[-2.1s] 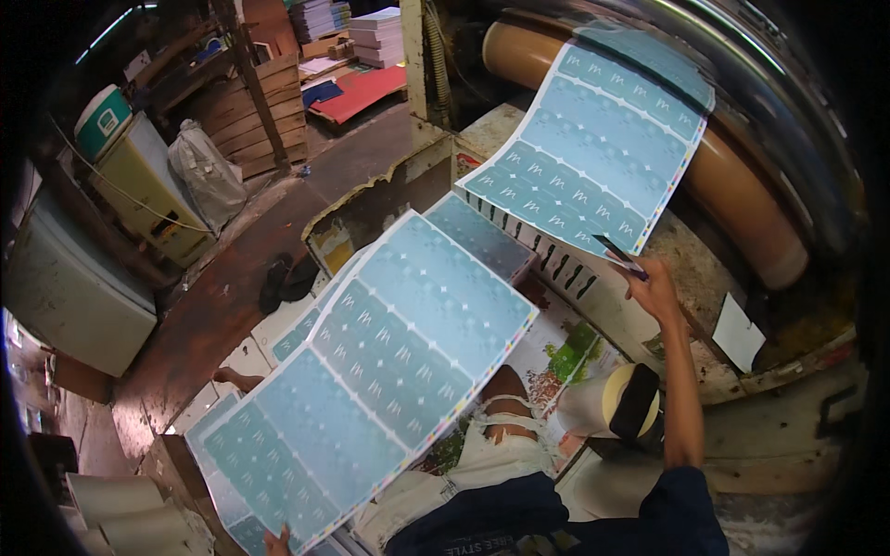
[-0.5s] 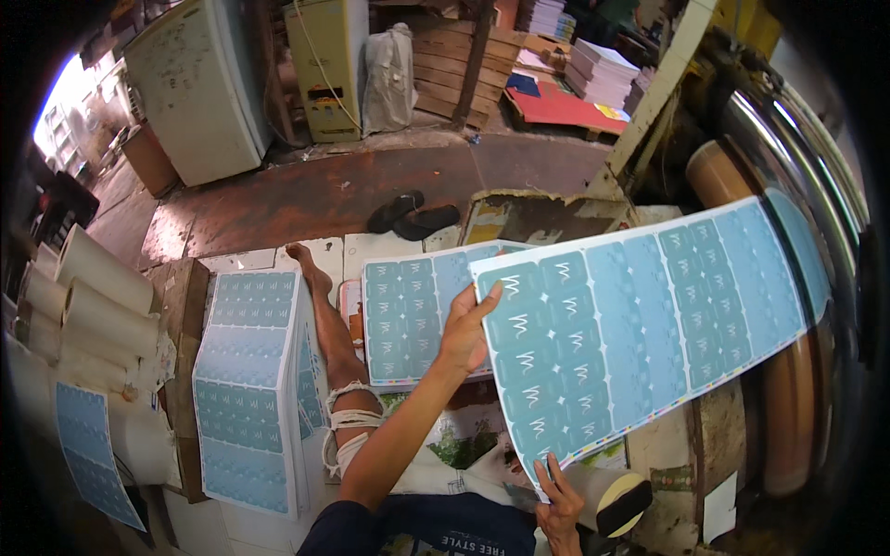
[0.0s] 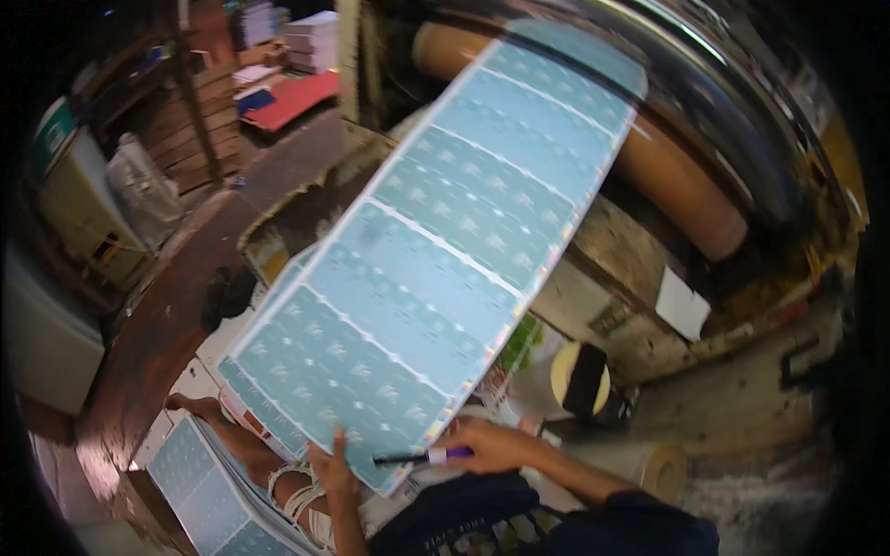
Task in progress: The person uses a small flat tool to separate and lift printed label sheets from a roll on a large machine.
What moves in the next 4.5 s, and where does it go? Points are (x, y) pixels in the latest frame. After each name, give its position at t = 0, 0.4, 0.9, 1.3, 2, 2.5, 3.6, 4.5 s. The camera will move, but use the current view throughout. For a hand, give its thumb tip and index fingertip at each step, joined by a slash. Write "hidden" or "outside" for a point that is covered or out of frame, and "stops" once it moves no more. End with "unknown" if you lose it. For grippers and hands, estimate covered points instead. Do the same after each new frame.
purple-handled flat knife: (421, 456) (509, 309) (592, 222) (596, 226) (558, 236) (514, 339) (462, 384) (649, 281)
teal printed label sheet: (438, 257) (409, 281) (377, 312) (360, 346) (308, 385) (289, 350) (409, 129) (409, 129)
teal printed label sheet: hidden (544, 87) (529, 113) (529, 120) (519, 131) (469, 186) (494, 150) (462, 210)
left hand: (341, 431)/(328, 419) (280, 469)/(259, 449) (260, 498)/(238, 478) (259, 521)/(241, 510) (239, 515)/(226, 503) (220, 455)/(205, 442) (367, 295)/(360, 288) (343, 365)/(318, 362)
right hand: (444, 464)/(426, 446) (515, 331)/(509, 324) (599, 206)/(588, 210) (587, 234)/(598, 221) (555, 251)/(545, 234) (518, 344)/(496, 308) (464, 389)/(440, 362) (625, 281)/(635, 291)

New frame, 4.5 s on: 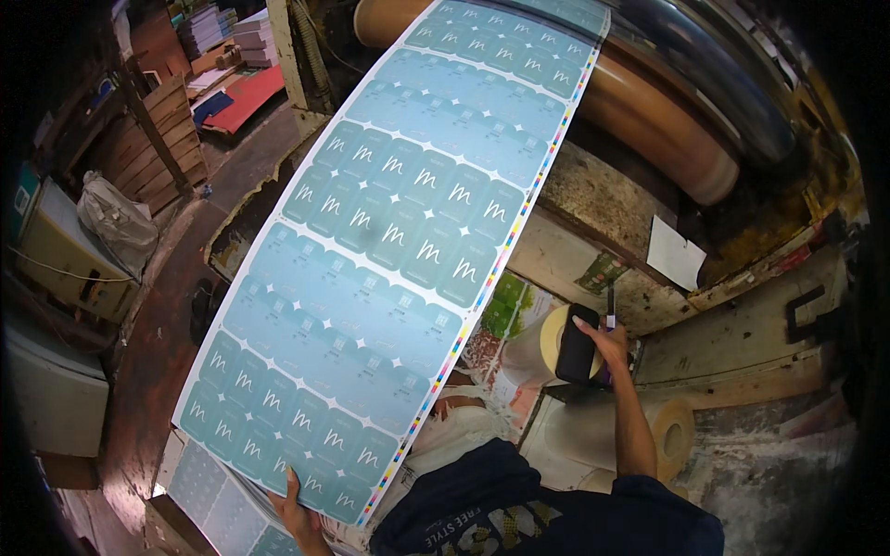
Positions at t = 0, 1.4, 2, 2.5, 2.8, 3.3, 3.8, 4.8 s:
purple-handled flat knife: (610, 317) (580, 125) (558, 191) (328, 511) (319, 521) (534, 484) (552, 457) (495, 336)
teal printed label sheet: (382, 271) (412, 241) (328, 317) (240, 488) (198, 505) stops
teal printed label sheet: (501, 39) (527, 26) (522, 94) (294, 434) (293, 436) (293, 463) (295, 460) (292, 425)
teal printed label sheet: hidden hidden hidden hidden hidden hidden (400, 190) (421, 131)
left hand: (291, 472)/(276, 461) (301, 490)/(275, 497) (273, 441)/(263, 436) (266, 484)/(232, 482) (255, 487)/(263, 457) (267, 511)/(256, 494) (266, 522)/(261, 509) (250, 537)/(232, 529)
right hand: (579, 324)/(596, 323) (586, 122)/(590, 97) (559, 201)/(544, 174) (349, 511)/(322, 503) (350, 519)/(322, 508) (518, 473)/(520, 477) (529, 450)/(534, 453) (500, 330)/(497, 311)

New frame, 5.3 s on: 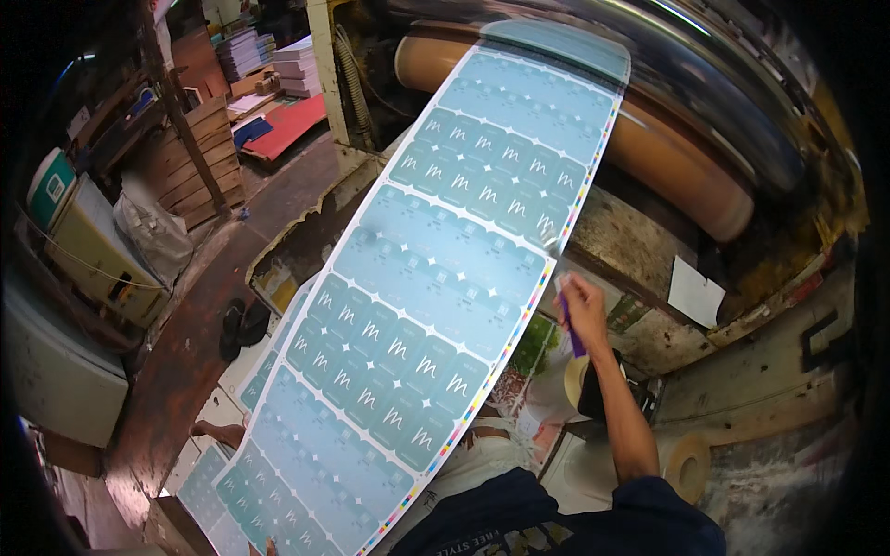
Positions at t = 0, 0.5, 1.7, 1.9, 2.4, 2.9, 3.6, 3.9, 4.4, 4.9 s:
purple-handled flat knife: (563, 295) (566, 248) (384, 532) (367, 537) (444, 495) (638, 419) (629, 314) (580, 274) (559, 257) (494, 390)
teal printed label sheet: (369, 396) (369, 409) (253, 494) (253, 494) (253, 494) (253, 494) (253, 494) (253, 494) (253, 494) hidden
teal printed label sheet: (508, 139) (513, 136) (328, 440) (345, 415) (380, 351) (389, 358) (372, 373) (389, 378) (374, 402) (341, 398)
teal printed label sheet: hidden hidden hidden hidden hidden (513, 120) (507, 130) (518, 136) (519, 131) (480, 267)
left hand: (277, 546)/(256, 538) (286, 546)/(265, 541) (320, 504)/(263, 491) (320, 486)/(266, 483) (323, 497)/(311, 483) (303, 522)/(292, 509) (291, 539)/(275, 537) (298, 546)/(280, 544) outside (278, 499)/(269, 494)
right hand: (564, 280)/(556, 278) (582, 252)/(567, 231) (409, 535)/(383, 516) (400, 537)/(372, 518) (459, 498)/(451, 491) (611, 417)/(614, 423) (621, 301)/(612, 311) (581, 263)/(579, 251) (577, 250)/(562, 227) (501, 392)/(484, 372)

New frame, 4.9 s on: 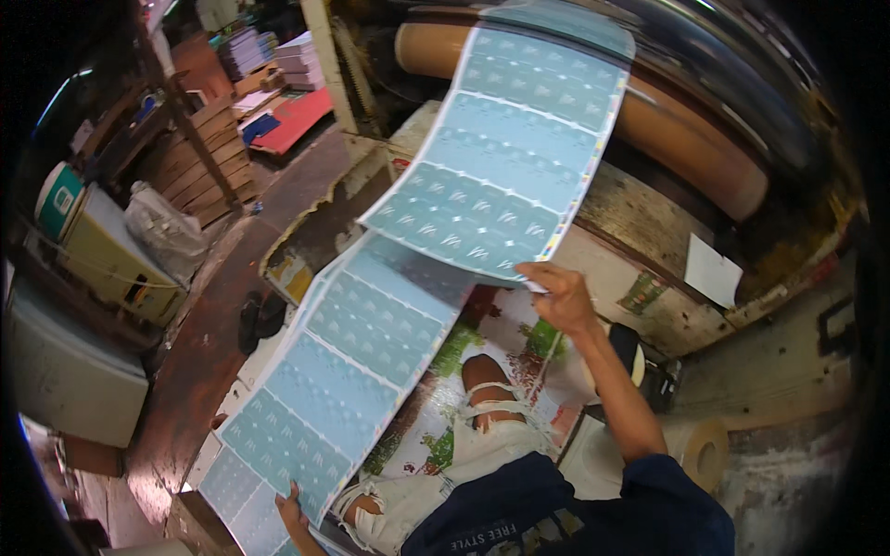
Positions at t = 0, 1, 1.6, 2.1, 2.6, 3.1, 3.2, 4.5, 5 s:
purple-handled flat knife: (528, 284) (469, 397) (613, 140) (586, 170) (546, 183) (541, 180) (534, 192) (468, 328) (552, 324)
teal printed label sheet: (355, 361) (292, 377) (292, 377) (292, 377) (292, 377) (292, 377) (292, 377) hidden hidden
teal printed label sheet: (501, 160) (484, 167) (517, 97) (525, 79) (396, 327) (350, 366) (343, 377) (347, 295) (347, 295)
teal printed label sheet: hidden hidden (530, 58) (521, 76) (503, 120) (501, 121) (501, 125) (470, 168) (459, 198)
left hand: (290, 485)/(279, 482) (433, 383)/(424, 370) (405, 429)/(384, 417) (385, 476)/(366, 462) (358, 517)/(346, 514) (312, 532)/(301, 529) (309, 529)/(295, 528) (359, 444)/(298, 441) (401, 317)/(379, 313)
right hand: (535, 287)/(517, 264) (482, 410)/(473, 398) (614, 129)/(607, 135) (583, 158)/(580, 161) (571, 187)/(551, 169) (559, 197)/(543, 188) (553, 203)/(538, 194) (499, 333)/(474, 307) (528, 314)/(517, 306)

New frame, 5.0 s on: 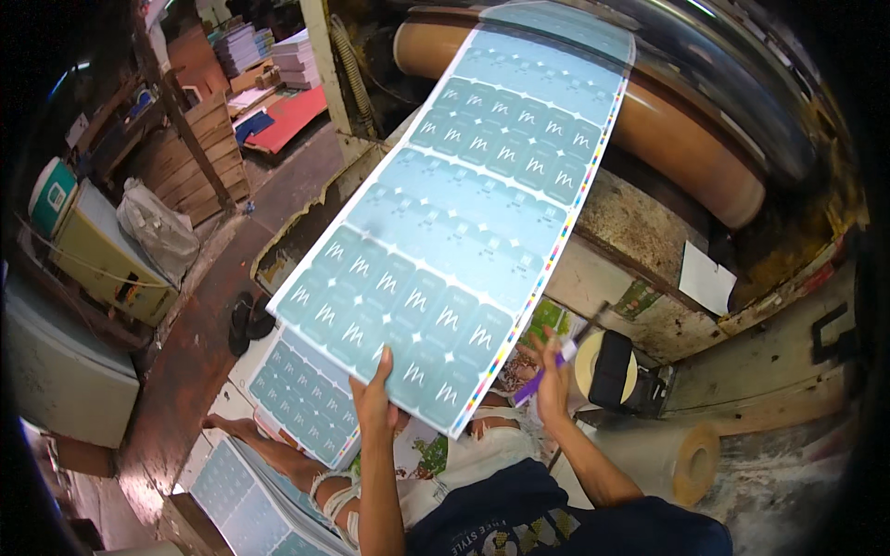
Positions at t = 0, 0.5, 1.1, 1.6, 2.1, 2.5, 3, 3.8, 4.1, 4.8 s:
purple-handled flat knife: (549, 364) (606, 342) (654, 321) (668, 297) (604, 192) (591, 186) (599, 171) (491, 294) (464, 396) (463, 412)
teal printed label sheet: (466, 222) (464, 210) (439, 230) (434, 250) (400, 291) (404, 323) (404, 335) (318, 346) (282, 347) (282, 347)
teal printed label sheet: hidden hidden (575, 44) (563, 43) (536, 67) (539, 80) (550, 85) (531, 67) (560, 49) outside
left hand: (392, 350)/(374, 337) (345, 403)/(336, 389) (311, 435)/(296, 422) (306, 458)/(296, 449) (283, 486)/(276, 479) (304, 518)/(299, 497) (306, 510)/(287, 500) (277, 405)/(235, 411) (335, 440)/(264, 428) (355, 369)/(304, 361)
right hand: (526, 351)/(517, 339) (448, 327)/(445, 330) (637, 315)/(636, 321) (652, 288)/(650, 301) (613, 183)/(603, 185) (590, 197)/(593, 188) (603, 180)/(588, 161) (534, 302)/(504, 266) (522, 398)/(488, 353) (518, 409)/(486, 364)

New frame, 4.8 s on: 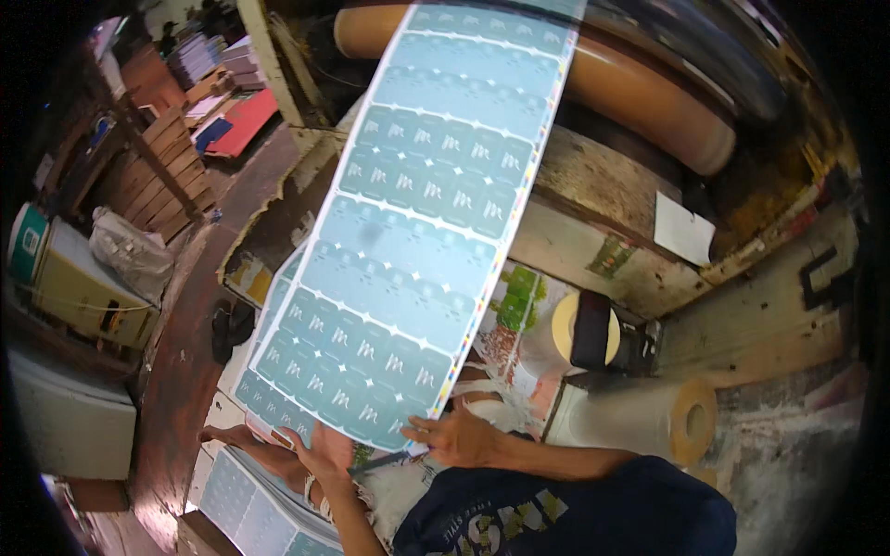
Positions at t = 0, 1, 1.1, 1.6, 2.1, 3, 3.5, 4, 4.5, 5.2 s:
purple-handled flat knife: (396, 456) (566, 99) (581, 79) (550, 48) (468, 280) (406, 414) (443, 426) (579, 337) (535, 429) (537, 432)
black smartphone: (591, 329) (591, 329) (591, 329) (591, 329) (591, 329) (591, 329) (591, 329) (591, 329) (485, 456) (475, 441)
teal printed label sheet: (410, 229) (453, 143) (445, 166) (430, 180) (334, 394) (310, 441) (310, 441) hidden hidden hidden
teal printed label sheet: (494, 25) (498, 30) (494, 30) (505, 21) (431, 215) (386, 305) (392, 289) (386, 290) (363, 379) (352, 392)
teal printed label sheet: hidden hidden hidden hidden hidden hidden hidden (447, 116) (426, 201) (420, 193)
left hand: (335, 422)/(300, 420) (359, 436)/(340, 430) (359, 445)/(340, 440) (344, 460)/(344, 463) (307, 470)/(296, 468) (334, 456)/(296, 456) (345, 402)/(336, 391) (332, 434)/(319, 424) (314, 518)/(298, 508) (305, 530)/(302, 526)
right hand: (431, 449)/(405, 428) (563, 106)/(565, 96) (571, 95)/(573, 75) (552, 66)/(546, 64) (472, 294)/(464, 285) (419, 416)/(399, 405) (443, 421)/(436, 413) (559, 343)/(566, 350) (511, 446)/(545, 437) (515, 430)/(548, 409)

